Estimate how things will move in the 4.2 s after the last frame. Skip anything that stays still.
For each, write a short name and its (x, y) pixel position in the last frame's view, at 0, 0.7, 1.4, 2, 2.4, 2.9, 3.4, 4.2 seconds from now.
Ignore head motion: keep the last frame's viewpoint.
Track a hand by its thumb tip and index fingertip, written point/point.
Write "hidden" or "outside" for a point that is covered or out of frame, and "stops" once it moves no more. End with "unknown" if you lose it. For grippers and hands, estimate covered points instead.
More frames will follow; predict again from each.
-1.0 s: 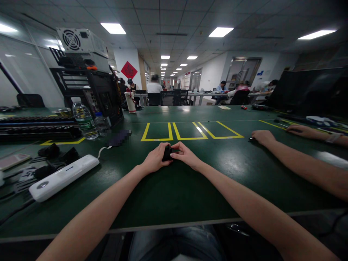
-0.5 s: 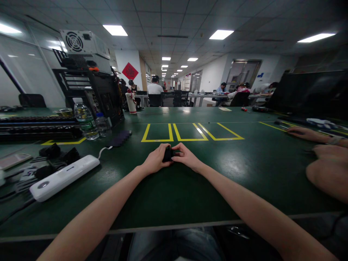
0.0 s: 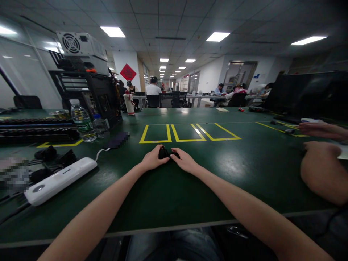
black computer mouse: (164, 153) (164, 153) (80, 200) (51, 214) (120, 180) (170, 156) (168, 159) (170, 159)
left hand: (169, 159)/(165, 146) (170, 159)/(165, 147) (79, 210)/(93, 182) (61, 212)/(70, 195) unknown
right hand: (173, 156)/(171, 150) (180, 155)/(181, 146) (75, 218)/(94, 180) (91, 201)/(99, 178) (187, 146)/(187, 146) (173, 155)/(173, 151) (173, 165)/(171, 157) (176, 160)/(175, 153)

